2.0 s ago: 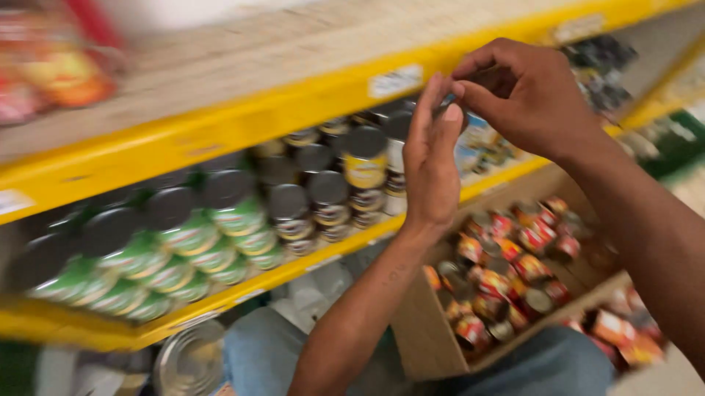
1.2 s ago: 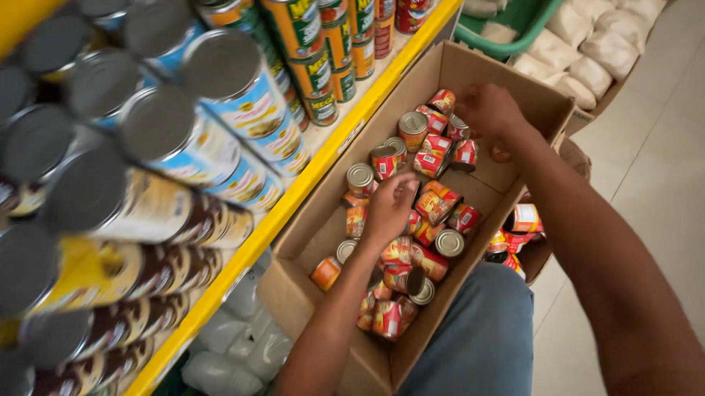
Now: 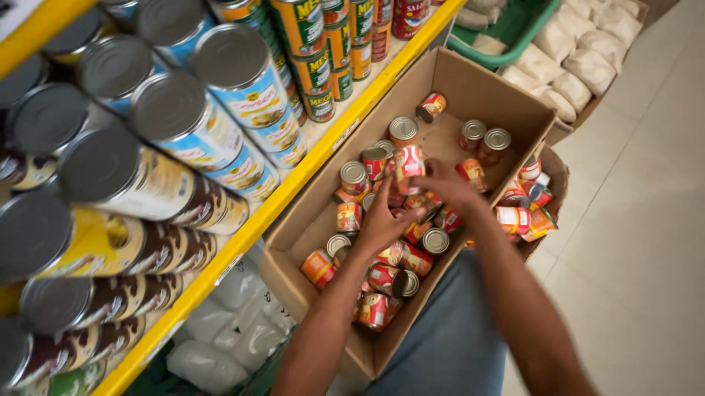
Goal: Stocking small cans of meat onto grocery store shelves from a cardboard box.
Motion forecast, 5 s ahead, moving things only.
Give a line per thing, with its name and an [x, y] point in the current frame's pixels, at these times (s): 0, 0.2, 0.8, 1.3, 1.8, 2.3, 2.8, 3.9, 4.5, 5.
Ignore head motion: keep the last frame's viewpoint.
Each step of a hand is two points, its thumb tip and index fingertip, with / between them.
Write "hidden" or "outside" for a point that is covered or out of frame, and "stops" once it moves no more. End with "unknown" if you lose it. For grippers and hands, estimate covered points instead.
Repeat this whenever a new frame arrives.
red and yellow meat can: [410, 169] [399, 186] [394, 196] [371, 221] [332, 229] [64, 353] hidden hidden hidden hidden
left hand: [419, 208]/[392, 171] [411, 207]/[390, 172] [400, 213]/[394, 184] [359, 215]/[340, 181] [313, 223]/[314, 189] [200, 323]/[138, 261] unknown
right hand: [408, 184]/[411, 174] [387, 200]/[402, 177] [396, 205]/[397, 185] [394, 215]/[394, 177] [338, 246]/[336, 198] [137, 369]/[88, 281] unknown

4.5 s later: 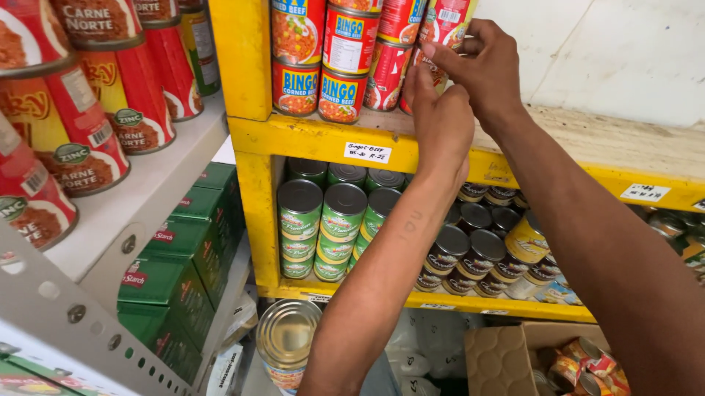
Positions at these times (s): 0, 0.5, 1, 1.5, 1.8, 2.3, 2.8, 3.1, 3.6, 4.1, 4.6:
red and yellow meat can: [445, 26] [442, 46] hidden hidden hidden hidden hidden hidden hidden hidden [436, 19]
red and yellow Lucky 7 meat can: outside outside outside outside outside outside outside [649, 388] [637, 358] [644, 302] [645, 242]
left hand: [456, 88]/[422, 57] [466, 95]/[442, 57] [606, 210]/[601, 184] [636, 352]/[641, 350] [622, 381]/[620, 376] outside/[623, 385] outside/[613, 388] outside/[633, 369] [636, 379]/[624, 340] [634, 331]/[624, 283] [626, 279]/[611, 215]
right hand: [426, 49]/[444, 33] [447, 63]/[454, 57] unknown

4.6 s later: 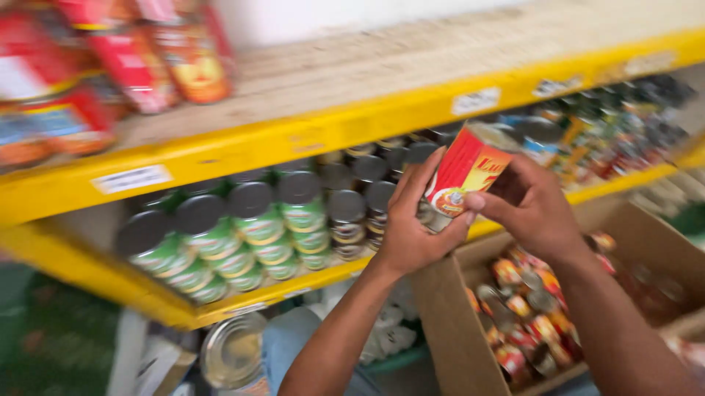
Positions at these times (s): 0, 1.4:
left hand: [468, 212]/[439, 151] outside
right hand: [474, 199]/[473, 164] outside

